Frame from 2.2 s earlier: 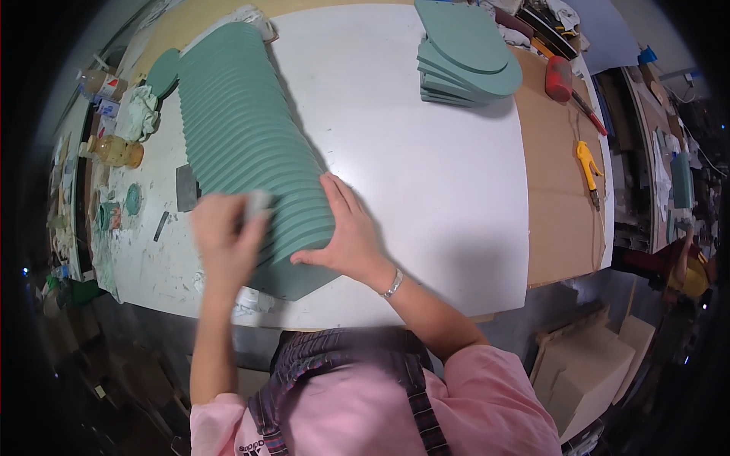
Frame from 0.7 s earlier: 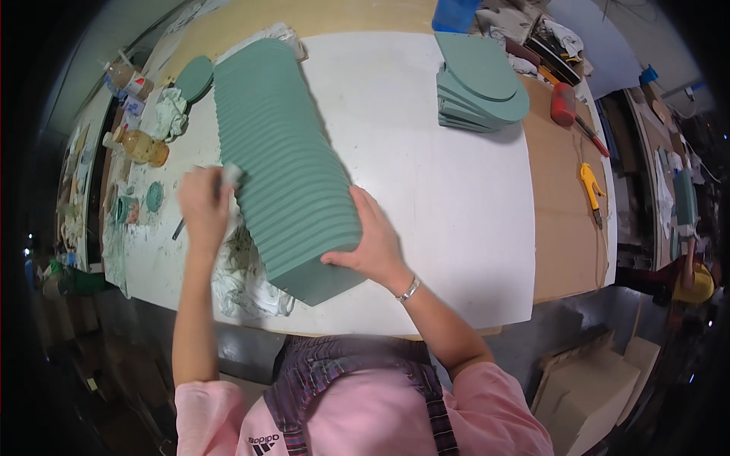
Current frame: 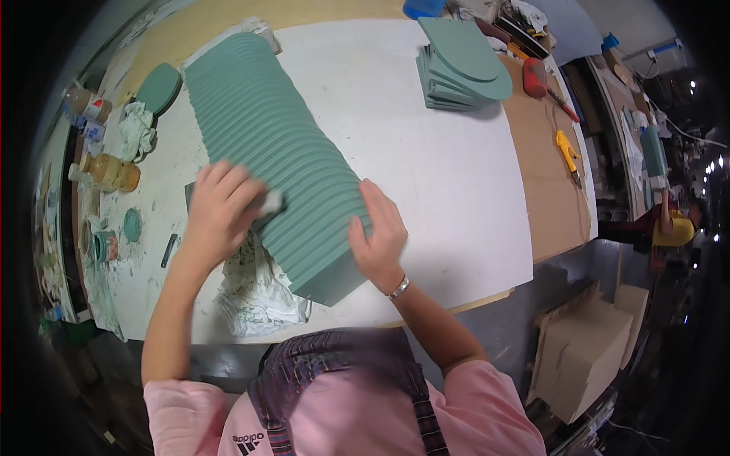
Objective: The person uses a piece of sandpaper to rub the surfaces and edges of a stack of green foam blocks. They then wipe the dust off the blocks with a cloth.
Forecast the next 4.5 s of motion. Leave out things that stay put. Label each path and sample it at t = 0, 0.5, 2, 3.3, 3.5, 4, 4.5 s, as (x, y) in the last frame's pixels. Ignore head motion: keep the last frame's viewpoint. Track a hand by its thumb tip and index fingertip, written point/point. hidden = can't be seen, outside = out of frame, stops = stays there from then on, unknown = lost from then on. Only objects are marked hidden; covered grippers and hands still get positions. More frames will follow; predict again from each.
long stack of green foam blocks: (277, 168) (272, 166) (263, 155) (272, 146) (272, 148) (268, 142) (281, 146)
small folded sandpaper: (270, 203) (227, 185) (206, 154) (231, 57) (243, 38) (158, 123) (132, 227)
left hand: (252, 208)/(260, 189) (216, 189)/(220, 173) (200, 162)/(202, 140) (230, 66)/(224, 59) (245, 44)/(233, 43) (160, 126)/(153, 126) (173, 243)/(163, 230)
right hand: (353, 218)/(366, 184) (351, 223)/(362, 186) (365, 225)/(366, 191) (371, 227)/(372, 193) (372, 227)/(373, 195) (372, 224)/(378, 192) (373, 223)/(382, 188)

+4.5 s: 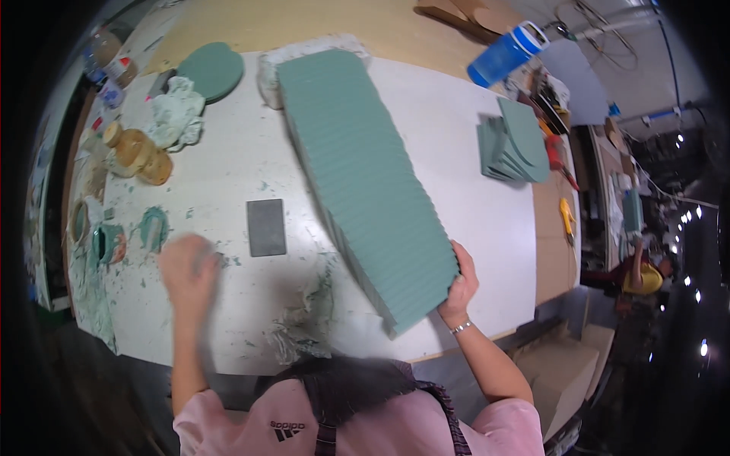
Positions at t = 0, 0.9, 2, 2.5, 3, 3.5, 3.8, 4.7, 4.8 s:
long stack of green foam blocks: (367, 185) (389, 214) (402, 209) (404, 213) (393, 210) (387, 202) (385, 201) (388, 193) (384, 195)
stained white wiping cloth: (306, 319) (327, 243) (425, 231) (362, 189) (319, 140) (332, 130) (318, 145) (302, 124) (269, 142)
left hand: (217, 262)/(207, 245) (300, 265)/(311, 263) (399, 266)/(423, 257) (333, 207)/(361, 195) (308, 189)/(322, 169) (326, 174)/(335, 160) (324, 184)/(328, 173) (297, 160)/(302, 148) (274, 150)/(277, 136)
right hand: (460, 274)/(456, 243) (440, 269)/(445, 242) (428, 271)/(440, 246) (430, 271)/(442, 246) (432, 274)/(441, 248) (434, 273)/(442, 246) (436, 272)/(444, 247) (441, 274)/(451, 244) (426, 278)/(448, 229)

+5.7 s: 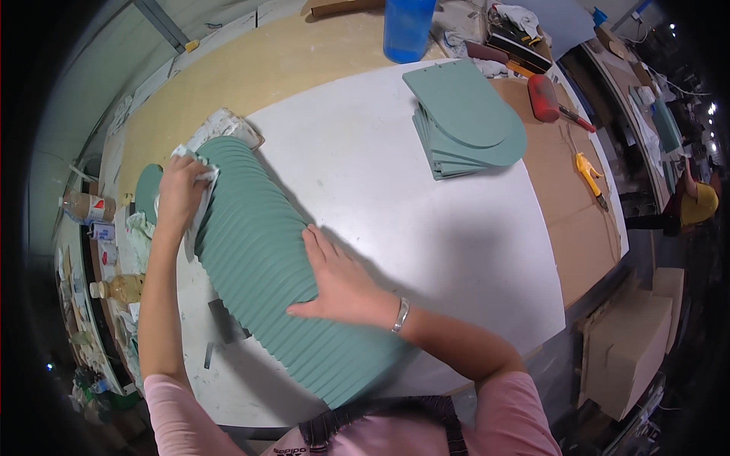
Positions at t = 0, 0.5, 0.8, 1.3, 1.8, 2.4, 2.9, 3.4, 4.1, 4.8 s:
long stack of green foam blocks: (285, 274) (272, 272) (271, 277) (267, 267) (273, 263) (268, 271) (273, 269) (279, 267) (296, 252) (361, 298)
stained white wiping cloth: (196, 182) (173, 249) (213, 136) (212, 130) (182, 155) (164, 233) (183, 196) (243, 198) (231, 219) hidden
left hand: (203, 182)/(207, 170) (161, 232)/(158, 225) (215, 146)/(212, 136) (206, 140)/(203, 133) (183, 170)/(183, 162) (159, 228)/(164, 209) (214, 182)/(218, 168) (232, 225)/(237, 207) (230, 263)/(233, 240) unknown
right hand: (295, 310)/(314, 231) (292, 311)/(309, 230) (295, 309)/(308, 230) (300, 309)/(311, 230) (305, 307)/(319, 228) (300, 306)/(313, 227) (303, 304)/(314, 227) (310, 300)/(319, 226) (317, 290)/(335, 220) (292, 259)/(307, 223)

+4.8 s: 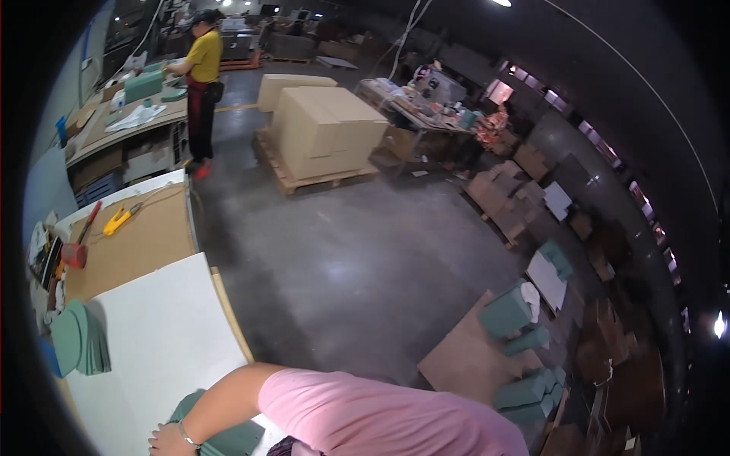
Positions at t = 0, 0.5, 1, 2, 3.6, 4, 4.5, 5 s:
long stack of green foam blocks: (211, 431) (204, 429) outside outside outside outside outside outside
right hand: outside outside/(152, 438) outside/(157, 450) outside/(155, 436) outside/(154, 434) (189, 454)/(150, 428) (183, 450)/(145, 424) (178, 444)/(142, 419)

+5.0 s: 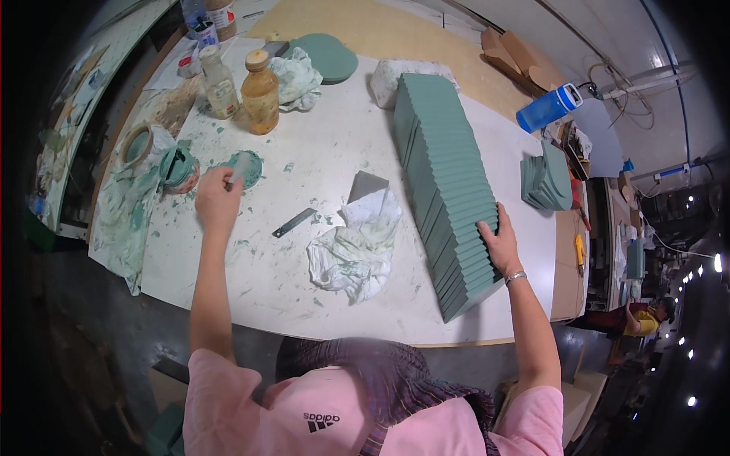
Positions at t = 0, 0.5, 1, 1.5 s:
left hand: (239, 181)/(230, 174) (219, 169)/(219, 164) (157, 179)/(155, 173) (170, 191)/(167, 185)

